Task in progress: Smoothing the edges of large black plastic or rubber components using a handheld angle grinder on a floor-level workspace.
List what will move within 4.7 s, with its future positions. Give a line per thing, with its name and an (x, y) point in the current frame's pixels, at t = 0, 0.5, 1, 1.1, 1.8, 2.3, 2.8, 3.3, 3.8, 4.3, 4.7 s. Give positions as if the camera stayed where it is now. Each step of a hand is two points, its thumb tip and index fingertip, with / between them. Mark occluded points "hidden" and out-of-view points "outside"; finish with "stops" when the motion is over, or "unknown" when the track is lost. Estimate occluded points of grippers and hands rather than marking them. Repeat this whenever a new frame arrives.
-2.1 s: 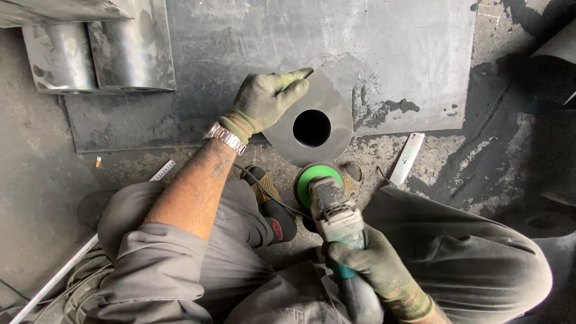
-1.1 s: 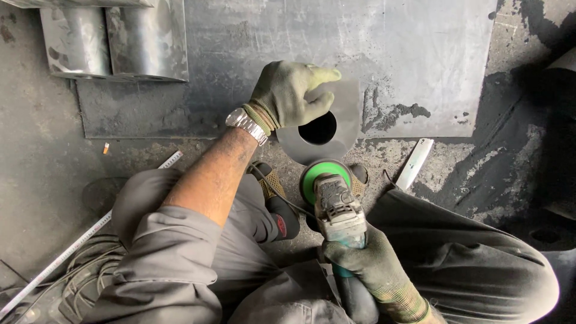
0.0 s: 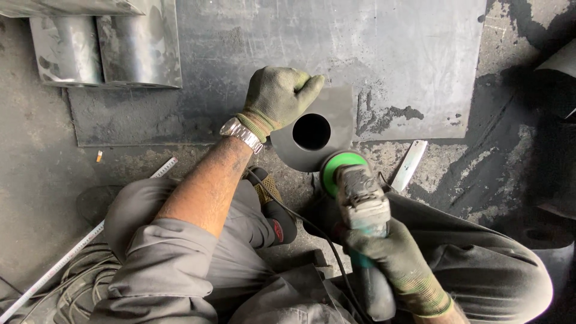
angle grinder with green disc: (366, 221) (360, 217) (350, 219) (347, 220) (356, 212) (366, 208) (412, 174) (377, 231) (333, 232) (361, 218) (368, 209)
black D-shaped rubber block with hole: (312, 128) (314, 130) (314, 127) (312, 129) (300, 125) (300, 123) (300, 122) (306, 126) (316, 130) stops
left hand: (321, 78)/(299, 100) (319, 74)/(302, 96) (321, 73)/(304, 94) (321, 73)/(304, 96) (334, 75)/(316, 89) (339, 72)/(318, 89) (335, 57)/(310, 76) (288, 125)/(284, 72) (318, 97)/(322, 77) (315, 92)/(324, 79) (313, 92)/(322, 79)
right hand: (352, 237)/(351, 225) (349, 235)/(348, 215) (345, 235)/(341, 218) (341, 241)/(339, 226) (343, 234)/(341, 215) (354, 232)/(352, 214) (406, 193)/(400, 174) (369, 251)/(365, 235) (320, 253)/(319, 235) (348, 235)/(344, 220) (357, 230)/(352, 214)

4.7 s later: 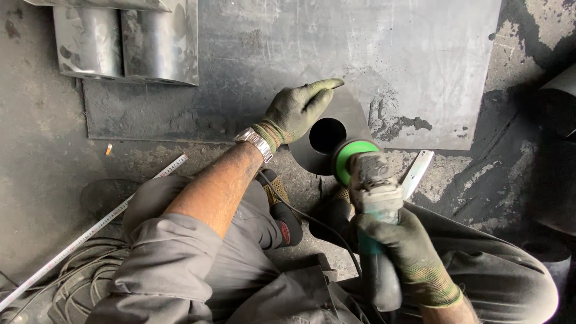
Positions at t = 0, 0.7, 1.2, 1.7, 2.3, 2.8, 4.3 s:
angle grinder with green disc: (377, 212) (367, 217) (364, 223) (373, 220) (348, 223) (350, 227) (383, 154)
left hand: (330, 95)/(339, 84) (330, 93)/(339, 84) (328, 92)/(336, 84) (328, 90)/(337, 84) (324, 89)/(334, 82) (322, 86)/(332, 80) (328, 88)/(338, 90)
right hand: (366, 232)/(361, 216) (353, 232)/(350, 219) (356, 239)/(353, 226) (363, 232)/(357, 215) (339, 240)/(337, 224) (342, 242)/(340, 230) (375, 165)/(369, 156)

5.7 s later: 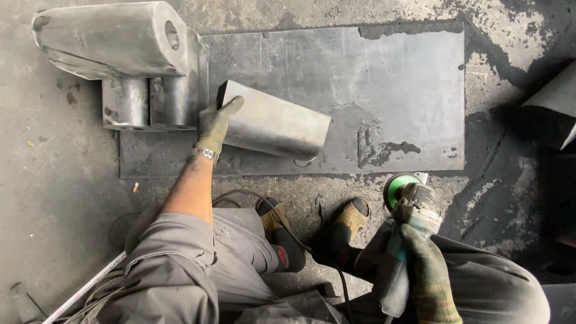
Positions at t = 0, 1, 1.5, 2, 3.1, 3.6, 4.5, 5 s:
angle grinder with green disc: (408, 234) (327, 178) (268, 159) (260, 156) (338, 158) (290, 153) (343, 145) (312, 148)
black D-shaped rubber block with hole: (273, 121) (317, 142) (317, 142) (317, 142) (317, 142) (323, 143) (313, 138) (317, 138)
left hand: (242, 103)/(236, 104) (274, 154)/(277, 168) (257, 168)/(270, 174) (247, 164)/(259, 172) (287, 156)/(273, 153) (270, 156)/(275, 160) (279, 150)/(265, 148) (279, 151)/(263, 145)
right hand: (409, 229)/(399, 223) (317, 181)/(318, 179) (255, 161)/(266, 156) (246, 155)/(256, 154) (327, 152)/(327, 156) (278, 154)/(282, 150) (333, 139)/(333, 145) (304, 144)/(307, 144)

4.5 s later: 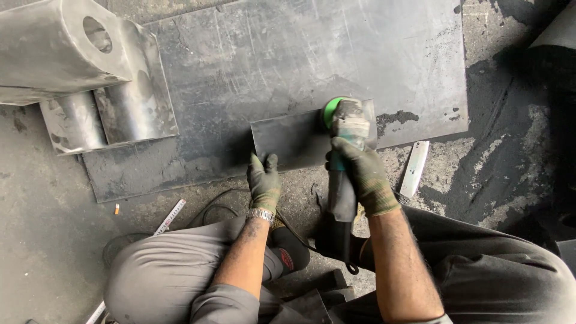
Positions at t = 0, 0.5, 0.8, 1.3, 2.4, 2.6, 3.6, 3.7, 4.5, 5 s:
angle grinder with green disc: (348, 147) (313, 155) (319, 154) (390, 140) (513, 208) (507, 214) (496, 214) (488, 205) (471, 209) (320, 243)
black D-shaped rubber block with hole: (312, 135) (316, 133) (316, 135) (312, 133) (288, 141) (278, 136) (301, 141) (304, 140) (295, 143) (295, 143)
left hand: (276, 153)/(260, 151) (275, 153)/(257, 147) (275, 154)/(257, 148) (274, 152)/(256, 150) (331, 157)/(326, 165) (312, 170)/(296, 149) (344, 170)/(307, 149) (344, 168)/(307, 139) (392, 222)/(382, 228) (328, 308)/(327, 287)
right hand: (336, 143)/(337, 146) (302, 153)/(306, 149) (305, 152)/(307, 150) (388, 129)/(380, 133) (526, 210)/(499, 191) (517, 213)/(496, 192) (496, 214)/(475, 196) (490, 209)/(471, 193) (477, 217)/(458, 194) (314, 257)/(313, 245)

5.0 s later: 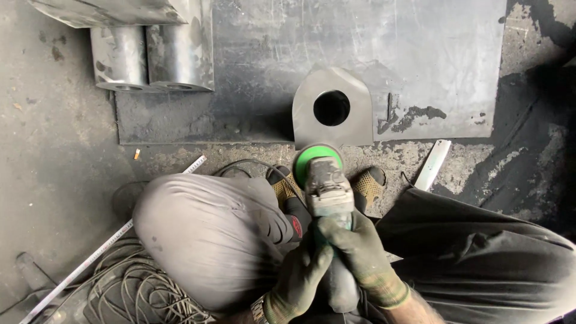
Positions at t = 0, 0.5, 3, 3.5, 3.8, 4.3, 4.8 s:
angle grinder with green disc: (331, 214) (358, 212) (332, 204) (339, 204) (369, 210) (367, 209) (362, 204)
left hand: (332, 276)/(332, 258) (349, 248)/(346, 245) unknown
right hand: (327, 224)/(324, 216) (351, 217)/(344, 212) (329, 217)/(326, 209) (339, 220)/(337, 205) (377, 213)/(371, 204) (365, 214)/(363, 208) (359, 213)/(355, 203)

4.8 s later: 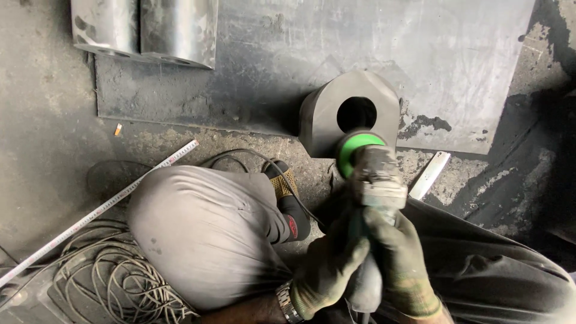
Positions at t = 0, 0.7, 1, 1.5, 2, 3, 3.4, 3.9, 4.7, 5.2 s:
angle grinder with green disc: (376, 209) (397, 210) (365, 215) (376, 220) (429, 233) (354, 238) (358, 237) (358, 230) (386, 218) (391, 216)
black D-shaped rubber block with hole: (352, 116) (352, 116) (352, 116) (352, 116) (343, 114) (349, 133) stops
left hand: (365, 243)/(360, 237) (386, 246)/(378, 224) (377, 252)/(368, 239) (384, 257)/(377, 245) (344, 111)/(302, 77) (351, 120)/(373, 88) (352, 119)/(374, 89) (353, 118)/(373, 88) (363, 99)/(369, 92) (363, 95)/(368, 91)
right hand: (374, 218)/(367, 207) (398, 212)/(385, 201) (363, 229)/(355, 217) (372, 230)/(362, 224) (430, 245)/(422, 230) (340, 260)/(340, 238) (346, 261)/(347, 244) (350, 249)/(346, 231) (374, 230)/(371, 220) (381, 229)/(377, 221)

